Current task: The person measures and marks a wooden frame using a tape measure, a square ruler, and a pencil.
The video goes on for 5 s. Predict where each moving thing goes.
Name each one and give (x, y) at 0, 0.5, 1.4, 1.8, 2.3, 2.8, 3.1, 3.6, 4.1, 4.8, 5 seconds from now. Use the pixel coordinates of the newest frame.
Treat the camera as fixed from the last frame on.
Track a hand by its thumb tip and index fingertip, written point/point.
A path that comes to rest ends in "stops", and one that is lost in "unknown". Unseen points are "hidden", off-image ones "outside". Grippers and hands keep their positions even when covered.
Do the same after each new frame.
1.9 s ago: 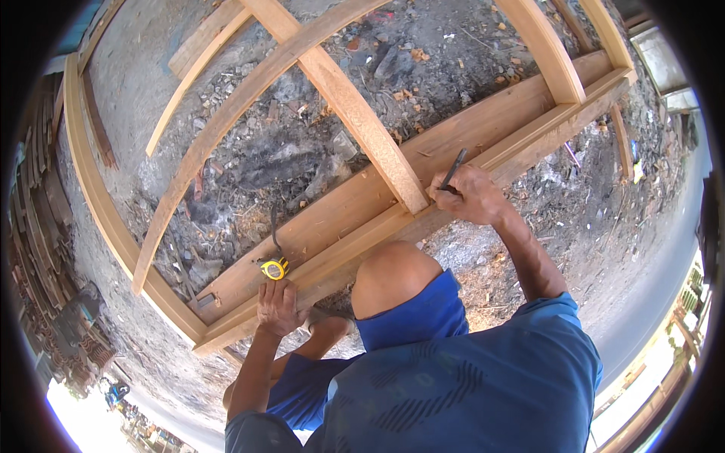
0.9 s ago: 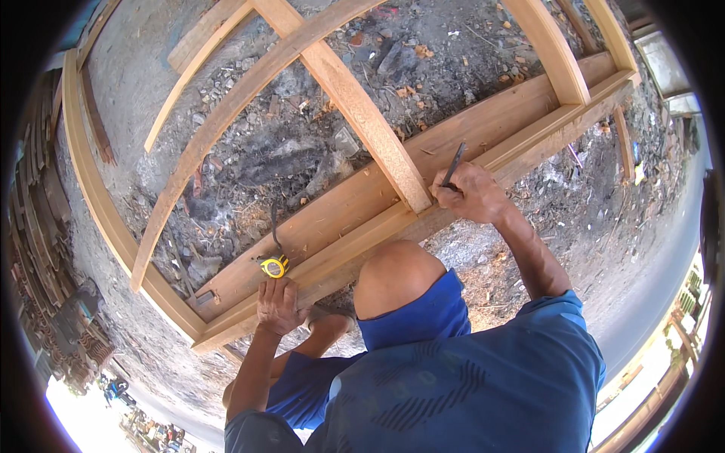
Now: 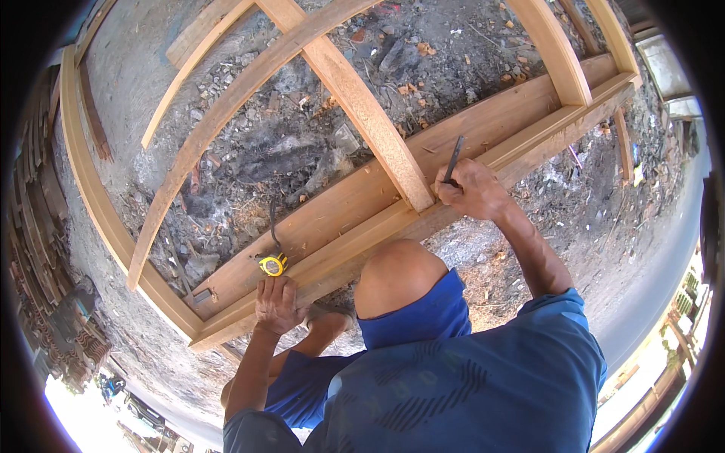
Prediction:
dark carpenter pencil: (453, 160) (455, 158) (456, 162) (444, 158) (449, 156) (454, 157) (452, 157) (470, 162) (466, 163) (468, 174) (459, 167)
right hand: (446, 189)/(445, 191) (446, 187)/(446, 189) (445, 185)/(449, 188) (439, 185)/(439, 185) (442, 185)/(444, 186) (445, 183)/(448, 185) (444, 185)/(445, 186) (447, 187)/(446, 189) (446, 190)/(446, 192) (452, 152)/(453, 142) (448, 146)/(449, 138)

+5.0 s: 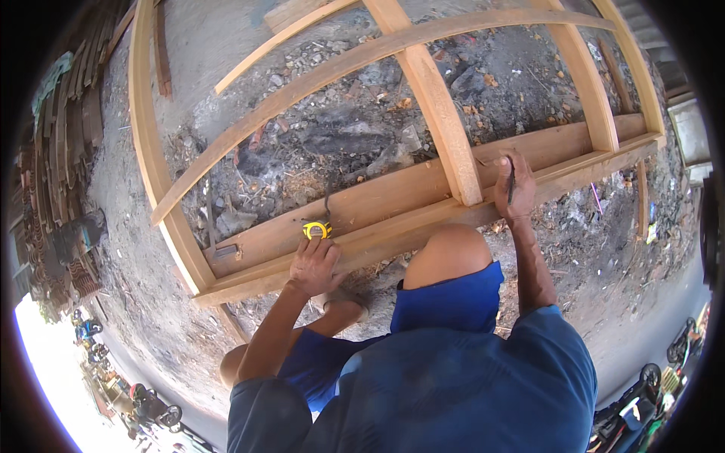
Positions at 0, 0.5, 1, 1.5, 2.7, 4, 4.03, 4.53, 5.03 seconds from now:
yellow tape measure: (316, 231) (316, 231) (387, 190) (524, 117) (510, 167) (496, 199) (494, 201) (488, 213) (516, 169)
dark carpenter pencil: (511, 179) (347, 174) hidden hidden (533, 181) (517, 205) (514, 208) (499, 223) (515, 177)
left hand: (342, 273)/(340, 249) (356, 264)/(347, 241) (362, 258)/(354, 233) (352, 264)/(345, 237) (417, 249)/(414, 221) (392, 235)/(389, 214) (399, 232)/(395, 209) (439, 197)/(433, 196) (444, 173)/(438, 168)
right hand: (506, 159)/(506, 154) (345, 189)/(353, 165) (321, 219)/(320, 196) (539, 100)/(503, 85) (503, 176)/(505, 149) (485, 211)/(488, 179) (481, 214)/(485, 180) (484, 223)/(480, 187) (514, 166)/(516, 158)

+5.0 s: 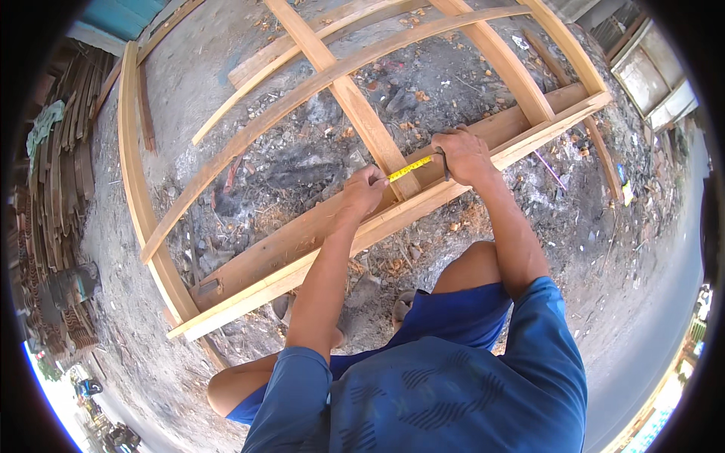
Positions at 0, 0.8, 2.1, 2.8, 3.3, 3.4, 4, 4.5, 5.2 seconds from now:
yellow tape measure: (439, 156) (436, 158) (430, 185) (429, 190) (433, 187) (433, 188) (430, 179) (402, 166) (410, 180)
dark carpenter pencil: (445, 166) (439, 159) (437, 188) (437, 193) (438, 194) (438, 195) (437, 189) (413, 170) (421, 191)
left hand: (385, 183)/(379, 181) (391, 175)/(385, 174) (383, 211)/(381, 206) (379, 212)/(380, 208) (378, 214)/(379, 209) (378, 213)/(380, 208) (384, 216)/(377, 198) (381, 201)/(372, 182) (378, 205)/(375, 204)
right hand: (441, 157)/(442, 149) (437, 161)/(438, 153) (427, 185)/(433, 179) (433, 190)/(434, 183) (437, 190)/(432, 183) (432, 194)/(435, 181) (432, 187)/(431, 164) (394, 177)/(395, 153) (410, 189)/(406, 170)

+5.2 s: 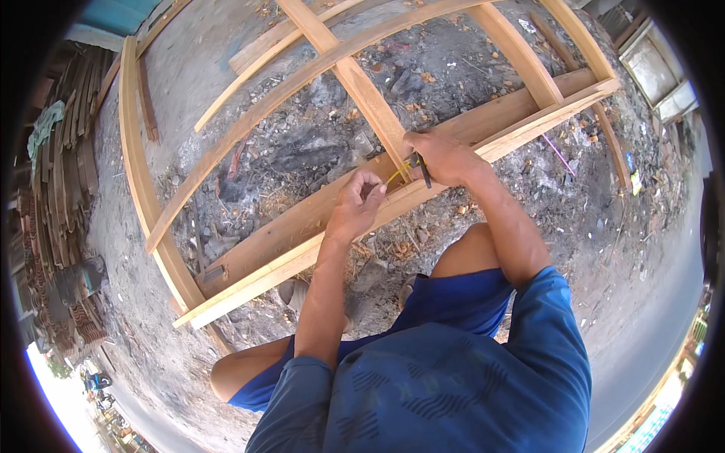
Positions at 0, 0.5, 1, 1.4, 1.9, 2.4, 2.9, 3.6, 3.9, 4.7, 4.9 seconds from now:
yellow tape measure: (413, 161) (414, 149) (395, 166) (386, 166) (458, 162) (439, 171) (436, 173) (421, 180) (421, 180) (383, 142) (380, 155)
dark carpenter pencil: (425, 172) (423, 163) (407, 174) (399, 181) (467, 170) (446, 178) (442, 182) (425, 191) (424, 190) (392, 153) (372, 156)
left hand: (381, 186)/(378, 186) (382, 211)/(376, 194) (375, 188)/(371, 170) (377, 164)/(375, 163) (368, 199)/(363, 196) (370, 206)/(369, 201) (368, 205)/(367, 202) (370, 205)/(367, 202) (369, 204)/(367, 202) (378, 228)/(366, 202) (373, 224)/(358, 196)
right hand: (414, 170)/(409, 150) (428, 151)/(414, 140) (405, 171)/(389, 141) (384, 183)/(375, 147) (452, 165)/(455, 153) (437, 175)/(444, 164) (433, 178)/(440, 167) (420, 183)/(428, 172) (419, 183)/(428, 173) (388, 148)/(392, 131) (375, 145)/(370, 133)

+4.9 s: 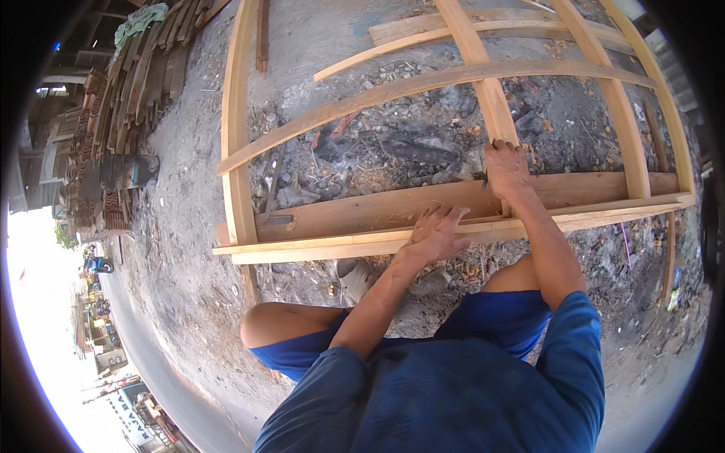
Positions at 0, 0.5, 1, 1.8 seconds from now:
yellow tape measure: (500, 181) (482, 207) stops
dark carpenter pencil: (486, 178) (571, 183) (595, 227) (505, 231)
metal square ruler: (271, 206) hidden hidden (414, 177)
left hand: (467, 239)/(463, 208) (283, 230)/(293, 205) (293, 211)/(296, 195) (385, 149)/(387, 142)
right hand: (493, 169)/(492, 156) (566, 160)/(573, 147) (579, 207)/(572, 203) (487, 234)/(483, 231)

